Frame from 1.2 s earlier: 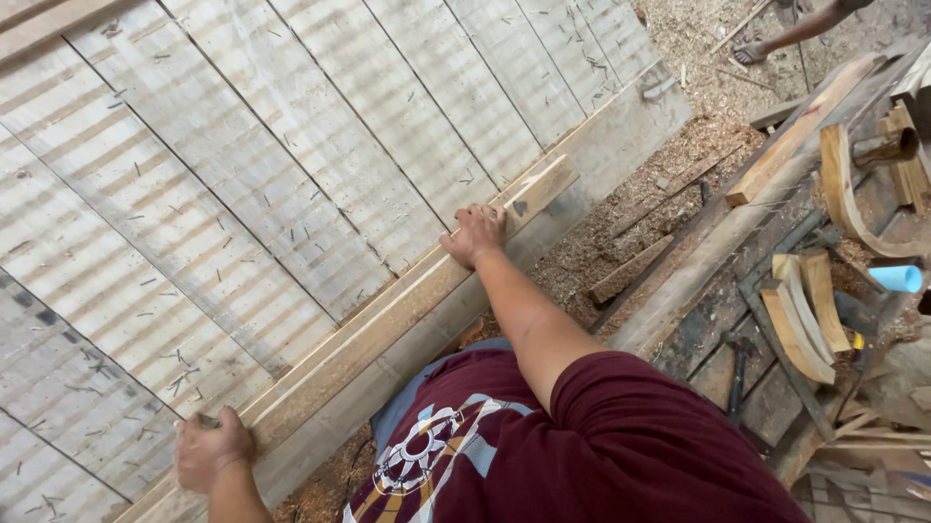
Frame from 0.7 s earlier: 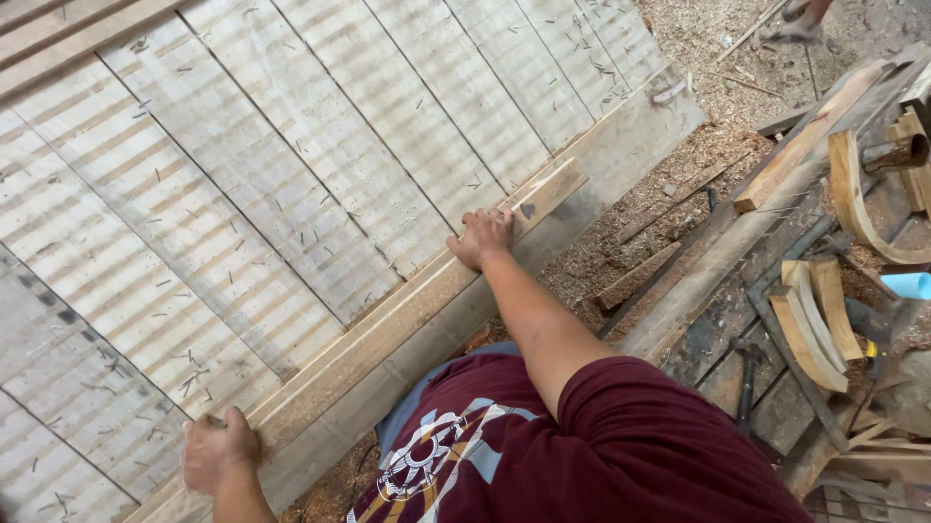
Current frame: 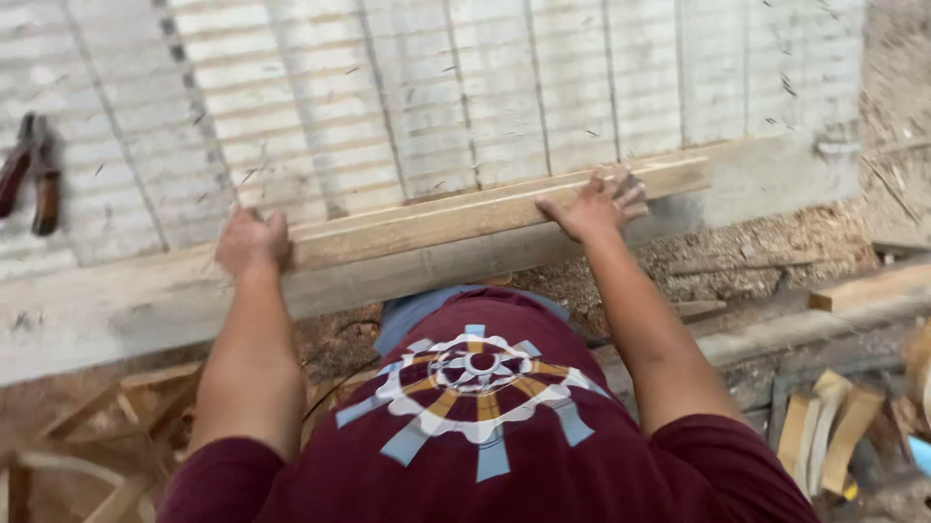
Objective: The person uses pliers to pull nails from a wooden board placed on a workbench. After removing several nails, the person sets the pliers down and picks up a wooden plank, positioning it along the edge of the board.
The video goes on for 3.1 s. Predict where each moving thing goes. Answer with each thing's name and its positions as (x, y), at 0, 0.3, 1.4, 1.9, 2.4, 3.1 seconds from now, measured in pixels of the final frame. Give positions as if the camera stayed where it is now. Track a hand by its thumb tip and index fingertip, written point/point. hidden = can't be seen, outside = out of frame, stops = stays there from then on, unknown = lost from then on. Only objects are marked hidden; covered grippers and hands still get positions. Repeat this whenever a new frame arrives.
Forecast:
left hand: (280, 218)/(259, 225) (267, 236)/(252, 245) (255, 255)/(229, 263) unknown
right hand: (537, 200)/(598, 166) (520, 217)/(580, 164) (509, 227)/(555, 158) (463, 209)/(503, 152) (311, 224)/(285, 228) (418, 295)/(428, 257)

